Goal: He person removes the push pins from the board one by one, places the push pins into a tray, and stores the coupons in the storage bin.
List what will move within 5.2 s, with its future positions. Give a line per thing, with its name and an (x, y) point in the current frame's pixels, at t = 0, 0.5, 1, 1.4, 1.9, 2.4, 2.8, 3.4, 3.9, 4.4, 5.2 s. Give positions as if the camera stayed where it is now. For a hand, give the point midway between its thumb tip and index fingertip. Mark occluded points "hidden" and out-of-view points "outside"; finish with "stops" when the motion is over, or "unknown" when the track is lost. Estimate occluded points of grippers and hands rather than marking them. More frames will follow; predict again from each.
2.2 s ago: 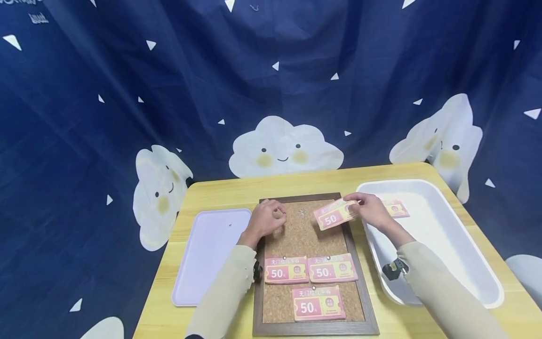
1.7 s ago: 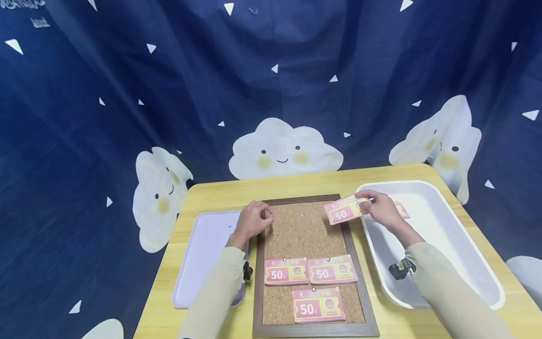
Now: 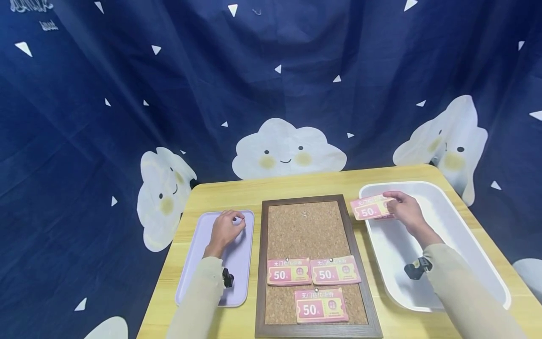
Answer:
pink 50 coupon: (373, 207) (382, 204) (387, 208) (386, 207) (386, 209) (385, 210) (387, 210) (386, 209) stops
small metal push pin: (243, 220) (239, 224) (237, 226) (236, 227) (235, 229) (235, 230) (236, 230) (236, 231) (237, 232) hidden hidden
left hand: (241, 221) (237, 224) (235, 227) (234, 229) (233, 232) (233, 235) (233, 235) (233, 235) (234, 235) (234, 227) (239, 221)
right hand: (388, 199) (396, 200) (404, 203) (403, 205) (404, 208) (405, 212) (406, 214) (405, 214) (406, 211) (408, 204) (394, 195)

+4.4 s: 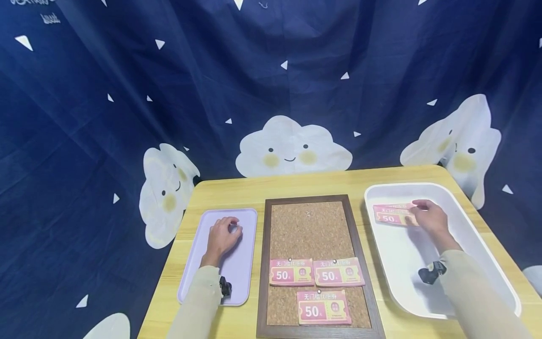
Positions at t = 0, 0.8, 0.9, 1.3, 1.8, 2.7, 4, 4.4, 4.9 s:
left hand: (237, 226) (242, 220) (243, 220) (248, 222) (254, 224) (262, 228) (271, 240) (275, 243) (283, 250)
right hand: (415, 205) (401, 197) (398, 196) (390, 198) (380, 196) (360, 204) (342, 218) (332, 229) (319, 243)

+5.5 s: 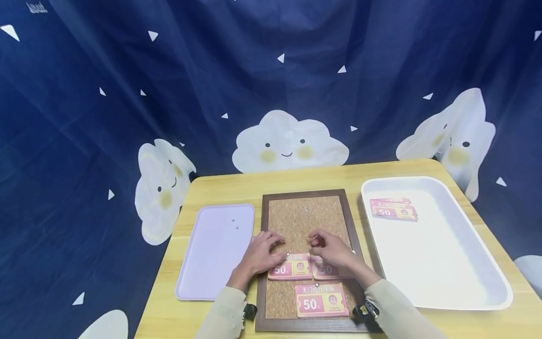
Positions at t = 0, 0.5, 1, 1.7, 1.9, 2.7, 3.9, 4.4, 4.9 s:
pink 50 coupon: (331, 269) (331, 269) (331, 269) (331, 269) (346, 259) stops
right hand: (308, 246) (303, 255) (302, 261) (302, 265) stops

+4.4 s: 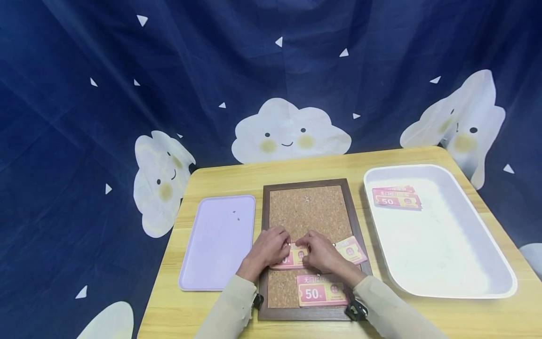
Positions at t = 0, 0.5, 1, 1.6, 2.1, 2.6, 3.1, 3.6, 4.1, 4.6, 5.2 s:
pink 50 coupon: (292, 256) (292, 256) (292, 256) (293, 257) (294, 253) (300, 246) (306, 236) (316, 225) (323, 219) (334, 212) (346, 205)
small metal push pin: (288, 243) (288, 244) (288, 243) (287, 244) (284, 241) (279, 239) (273, 238) (266, 234) (257, 230) (250, 228) (241, 227)
left hand: (286, 245) (285, 245) (285, 246) (284, 246) (282, 243) (276, 240) (270, 239) (262, 236) (253, 231) (247, 228) (237, 226)
right hand: (300, 255) (301, 255) (300, 255) (299, 255) (300, 249) (305, 243) (313, 234) (323, 222) (332, 212) (345, 201) (361, 195)

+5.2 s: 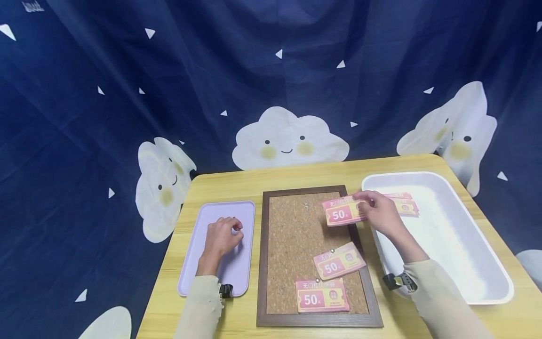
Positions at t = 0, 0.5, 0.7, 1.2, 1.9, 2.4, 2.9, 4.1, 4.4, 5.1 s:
pink 50 coupon: (344, 211) (363, 204) (367, 205) (376, 204) (393, 201) (393, 207) (393, 210) stops
small metal push pin: (240, 233) (232, 233) (231, 234) (230, 236) (230, 238) (230, 240) (230, 240) hidden hidden hidden
left hand: (237, 232) (229, 233) (228, 235) (226, 237) (226, 239) (226, 241) (226, 241) (228, 234) (230, 230) (242, 228)
right hand: (358, 201) (380, 195) (384, 197) (392, 198) (411, 198) (410, 202) (406, 206) (409, 210) (404, 206) (392, 204)

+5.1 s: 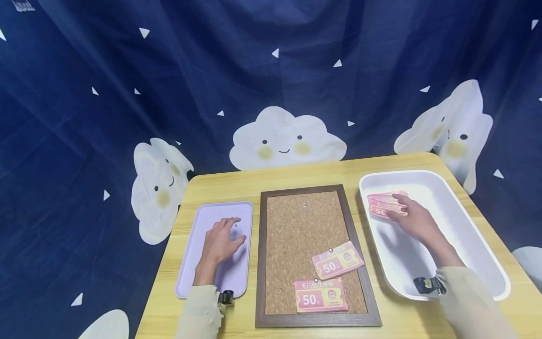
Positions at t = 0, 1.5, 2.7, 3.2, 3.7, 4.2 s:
left hand: (240, 229) (271, 237) (304, 251) (318, 254) (327, 253) (331, 250)
right hand: (390, 203) (357, 229) (342, 248) (343, 253) (345, 258) (346, 258)

